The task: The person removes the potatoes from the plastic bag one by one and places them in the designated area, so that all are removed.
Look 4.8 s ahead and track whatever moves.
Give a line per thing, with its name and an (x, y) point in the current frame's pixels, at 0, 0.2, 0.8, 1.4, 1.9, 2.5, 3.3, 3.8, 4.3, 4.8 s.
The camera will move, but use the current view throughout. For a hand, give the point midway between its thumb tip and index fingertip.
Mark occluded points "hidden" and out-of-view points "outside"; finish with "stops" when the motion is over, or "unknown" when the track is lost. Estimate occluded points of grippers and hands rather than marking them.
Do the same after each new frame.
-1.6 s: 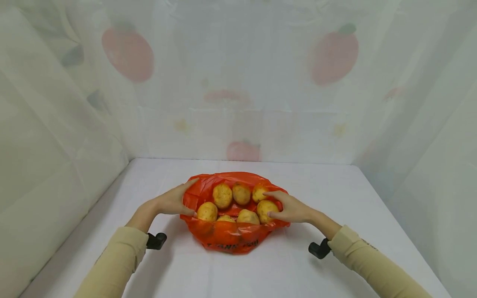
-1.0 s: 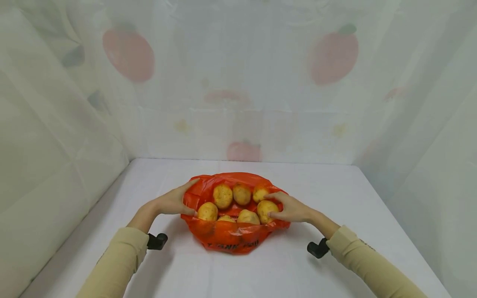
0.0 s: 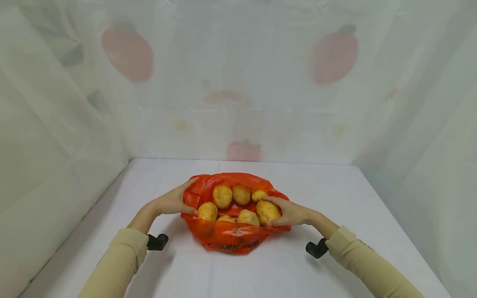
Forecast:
yellow potato: (268, 213) (268, 212) (270, 208) (273, 199) (275, 189) (280, 180) (289, 171) (291, 174) (290, 179) (291, 180)
right hand: (260, 212) (260, 211) (262, 206) (267, 196) (270, 187) (275, 176) (284, 167) (286, 171) (285, 176) (286, 177)

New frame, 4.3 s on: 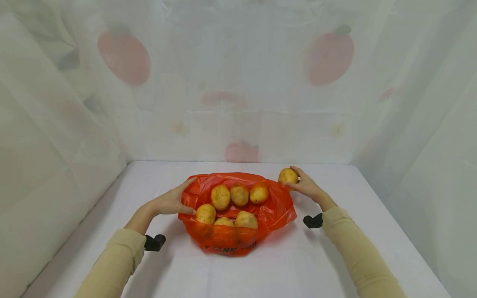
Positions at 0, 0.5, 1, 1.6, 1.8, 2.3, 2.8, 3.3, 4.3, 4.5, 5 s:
right hand: (283, 176) (285, 177) (283, 179) (284, 178) (285, 178) (286, 177) (289, 178) (291, 177) (283, 173) (278, 174) (266, 180)

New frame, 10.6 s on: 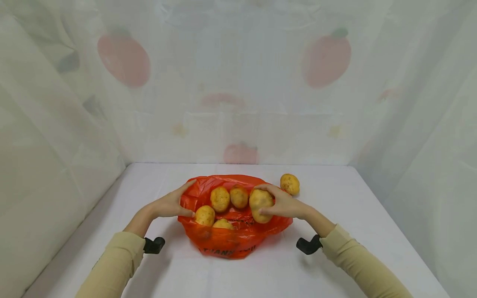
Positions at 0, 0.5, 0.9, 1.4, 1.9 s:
yellow potato: (262, 205) (271, 193) (280, 185) (292, 178) (304, 176)
right hand: (252, 201) (262, 186) (272, 179) (287, 171) (300, 169)

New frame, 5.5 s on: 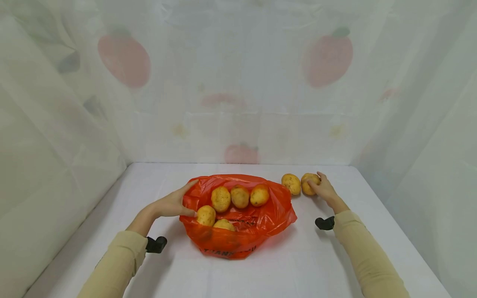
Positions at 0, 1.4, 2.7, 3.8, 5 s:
right hand: (309, 177) (311, 175) (297, 167) (266, 178) (243, 204)

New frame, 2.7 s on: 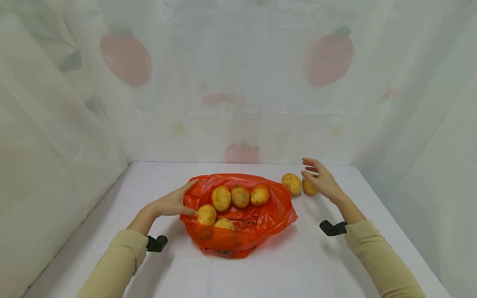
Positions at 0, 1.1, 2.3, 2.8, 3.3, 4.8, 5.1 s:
right hand: (298, 166) (267, 177) (244, 203) (237, 214) (230, 222) (218, 231) (217, 231)

